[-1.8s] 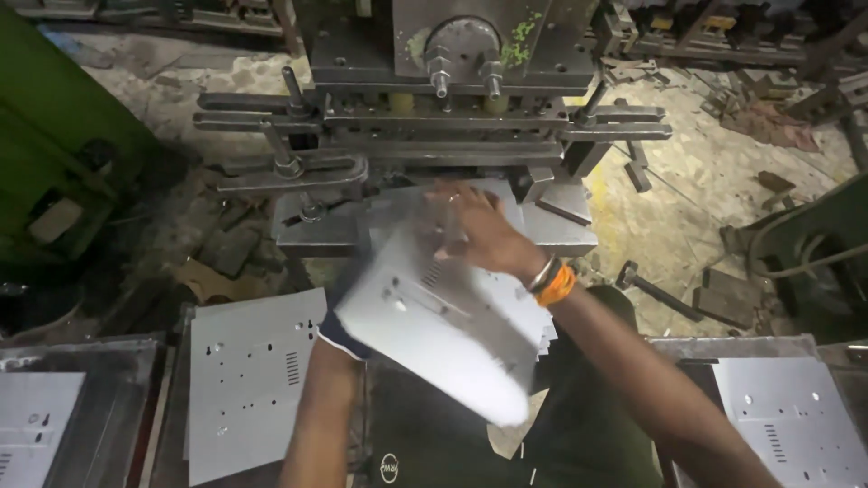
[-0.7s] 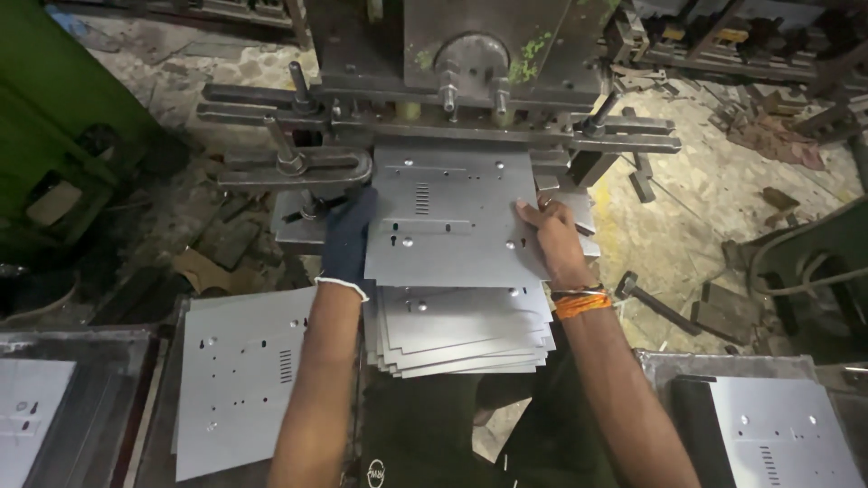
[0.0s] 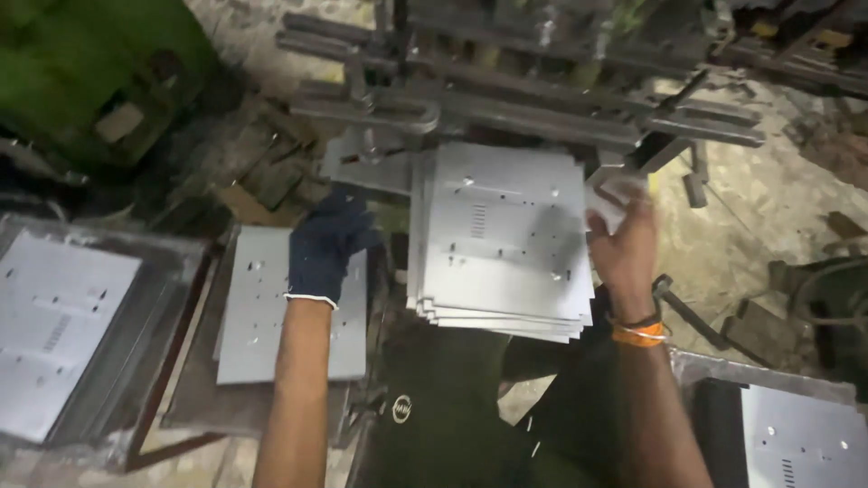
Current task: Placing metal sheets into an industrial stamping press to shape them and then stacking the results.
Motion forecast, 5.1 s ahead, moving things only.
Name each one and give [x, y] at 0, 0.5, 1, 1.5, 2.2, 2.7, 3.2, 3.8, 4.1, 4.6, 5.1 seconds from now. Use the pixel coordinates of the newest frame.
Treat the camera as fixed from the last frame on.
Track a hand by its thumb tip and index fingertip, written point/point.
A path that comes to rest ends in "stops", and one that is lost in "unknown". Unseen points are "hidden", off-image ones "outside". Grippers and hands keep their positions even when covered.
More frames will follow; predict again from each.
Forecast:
perforated metal sheet: [289, 306] [290, 304] [279, 291] [486, 254] [520, 179] [517, 179] [497, 278] [524, 271] [526, 187] [526, 176] [524, 176]
left hand: [336, 215]/[342, 196] [236, 316]/[216, 301] [229, 332]/[235, 331] [411, 268]/[419, 233] [465, 155]/[464, 147] [461, 158]/[461, 147] [408, 177]/[461, 185] [457, 244]/[473, 218] [464, 205]/[463, 176] [466, 184]/[458, 169] [471, 182]/[458, 153]
right hand: [589, 212]/[600, 194] [326, 344]/[330, 321] [316, 329]/[326, 304] [552, 266]/[550, 249] [588, 170]/[592, 190] [580, 169]/[593, 177] [497, 221]/[503, 159] [542, 214]/[555, 180] [608, 203]/[603, 199] [596, 186]/[591, 182] [591, 189]/[596, 181]

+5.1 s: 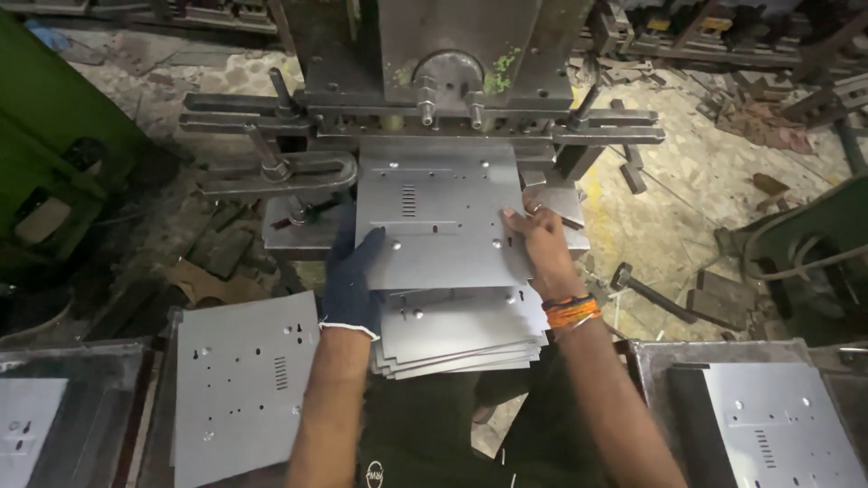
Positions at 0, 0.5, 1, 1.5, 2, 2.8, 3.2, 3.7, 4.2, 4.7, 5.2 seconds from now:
perforated metal sheet: [442, 211] [450, 262] hidden hidden hidden hidden hidden hidden hidden hidden hidden
thick stack of perforated metal sheets: [458, 331] [458, 331] [452, 272] [474, 280] [520, 298] [509, 289] [517, 290] [525, 245] [522, 240] [511, 245] [515, 248]
left hand: [380, 235]/[365, 206] [350, 288]/[331, 262] [406, 263]/[350, 226] [435, 267]/[394, 218] [486, 273]/[457, 213] [453, 240]/[429, 208] [465, 239]/[452, 244] [454, 186]/[427, 190] [424, 194]/[411, 180] [394, 253]/[369, 223] [402, 254]/[388, 223]
right hand: [507, 212]/[514, 200] [526, 252]/[544, 232] [504, 274]/[508, 287] [539, 263]/[521, 271] [591, 290]/[564, 286] [555, 296]/[552, 288] [562, 303]/[559, 290] [571, 251]/[575, 238] [561, 265]/[587, 243] [550, 278]/[573, 257] [556, 273]/[575, 244]

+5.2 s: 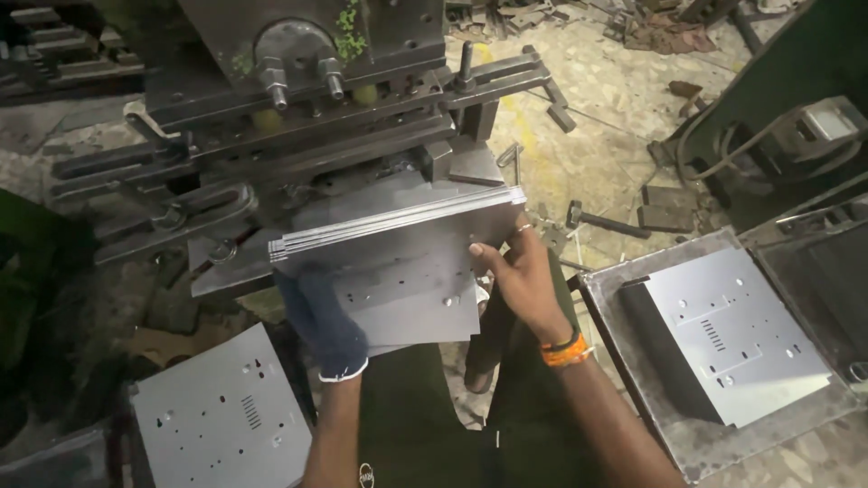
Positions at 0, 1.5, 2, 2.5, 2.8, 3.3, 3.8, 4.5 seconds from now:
thick stack of perforated metal sheets: [400, 244] [543, 299] [780, 368] [750, 322] [747, 324] [768, 326] [734, 318] [734, 318]
thin stack of perforated metal sheets: [400, 296] [400, 296] [400, 296] [400, 296] [400, 296] [400, 296] [411, 279] [393, 265]
left hand: [313, 277]/[295, 249] [459, 284]/[445, 276] [739, 375]/[724, 350] [734, 337]/[744, 334] [732, 331]/[742, 331] [662, 312]/[668, 315] [373, 299]/[325, 284] [326, 252]/[324, 254]
right hand: [475, 248]/[487, 213] [599, 287]/[585, 288] [820, 321]/[816, 356] [756, 301]/[786, 305] [745, 300]/[776, 303] [715, 290]/[741, 274] [461, 269]/[487, 237] [453, 264]/[463, 253]

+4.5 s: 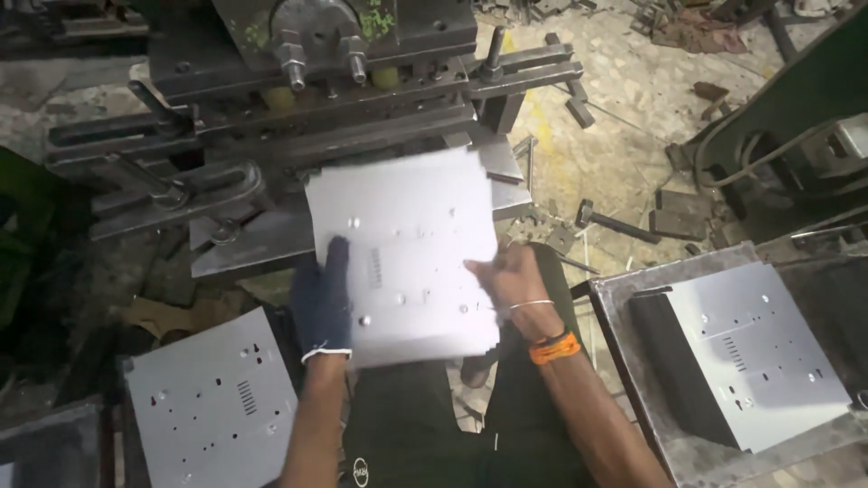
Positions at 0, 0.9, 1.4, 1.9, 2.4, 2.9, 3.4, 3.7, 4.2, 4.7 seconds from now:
thin stack of perforated metal sheets: [404, 258] [413, 163] [564, 262] [723, 337] [738, 337] [747, 340] [753, 336] [751, 322] [730, 323] [730, 323]
perforated metal sheet: [213, 407] [213, 407] [213, 407] [213, 407] [213, 407] [213, 407] [213, 407] [213, 407] [213, 407] [189, 413]
left hand: [339, 243]/[335, 243] [371, 168]/[325, 138] [513, 274]/[526, 248] [706, 345]/[694, 338] [741, 343]/[724, 349] [740, 342]/[729, 344] [736, 335]/[726, 342] [692, 317]/[680, 315] [480, 270]/[483, 271] [202, 361]/[203, 360]
right hand: [468, 263]/[479, 252] [468, 146]/[483, 130] [646, 240]/[643, 234] [756, 307]/[792, 311] [768, 300]/[791, 308] [770, 299]/[790, 308] [781, 296]/[800, 314] [764, 278]/[790, 282] [479, 234]/[485, 220] [287, 348]/[279, 342]

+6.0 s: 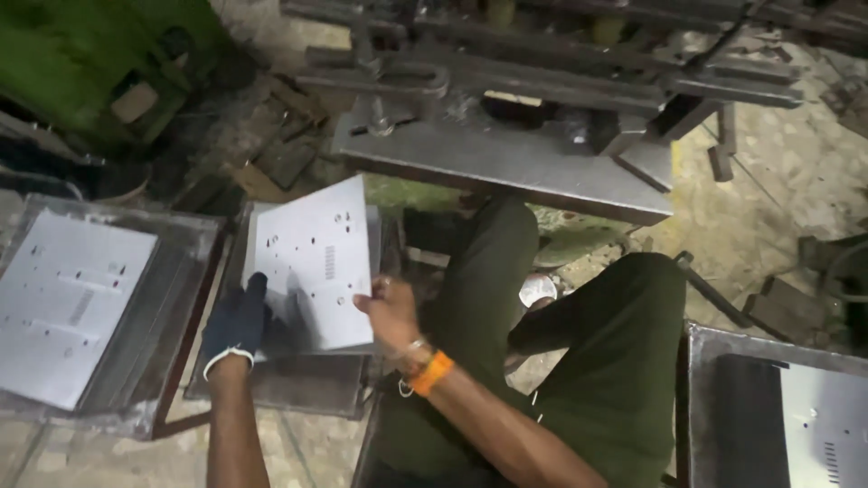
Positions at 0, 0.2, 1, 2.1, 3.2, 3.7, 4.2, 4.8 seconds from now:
perforated metal sheet: [312, 268] [392, 250] [553, 138] [557, 142] [578, 151] [555, 138] [557, 147] [524, 219]
left hand: [264, 280]/[243, 288] [332, 265]/[326, 249] [492, 116]/[490, 109] [488, 115]/[491, 112] [512, 148]/[515, 137] [485, 114]/[489, 114] [482, 130]/[484, 136] [435, 207]/[432, 214]
right hand: [361, 302]/[365, 291] [465, 303]/[465, 283] [621, 151]/[615, 157] [614, 145]/[634, 137] [649, 176]/[643, 160] [627, 148]/[623, 136] [618, 167]/[613, 155] [589, 246]/[591, 237]

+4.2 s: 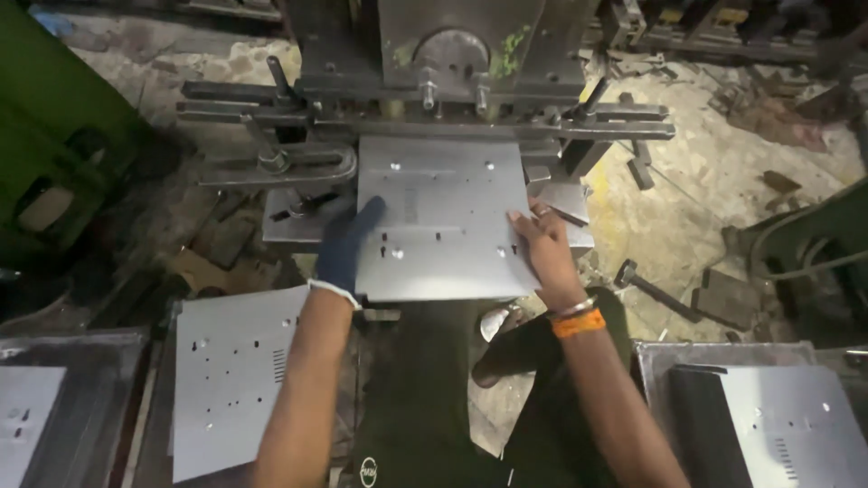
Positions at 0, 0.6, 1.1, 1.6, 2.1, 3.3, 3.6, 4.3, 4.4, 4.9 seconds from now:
perforated metal sheet: [445, 217] [434, 287] [427, 289] [422, 311] stops
perforated metal sheet: [240, 380] [240, 380] [240, 380] [245, 389] [231, 386] [445, 214] [446, 216] [444, 325] [479, 296] [455, 215]
left hand: [378, 208]/[386, 209] [351, 286]/[354, 291] [350, 308]/[349, 300] [227, 340]/[197, 345] [175, 413]/[166, 414] [387, 200]/[389, 189] [390, 202]/[390, 195] [416, 260]/[429, 249] [431, 281]/[444, 263] [396, 192]/[411, 188]
right hand: [513, 220]/[509, 208] [509, 295]/[511, 285] [495, 307]/[500, 300] [302, 405]/[303, 385] [242, 452]/[253, 418] [514, 207]/[524, 209] [510, 205]/[522, 223] [455, 266]/[438, 192] [447, 277]/[443, 181] [520, 207]/[519, 205]

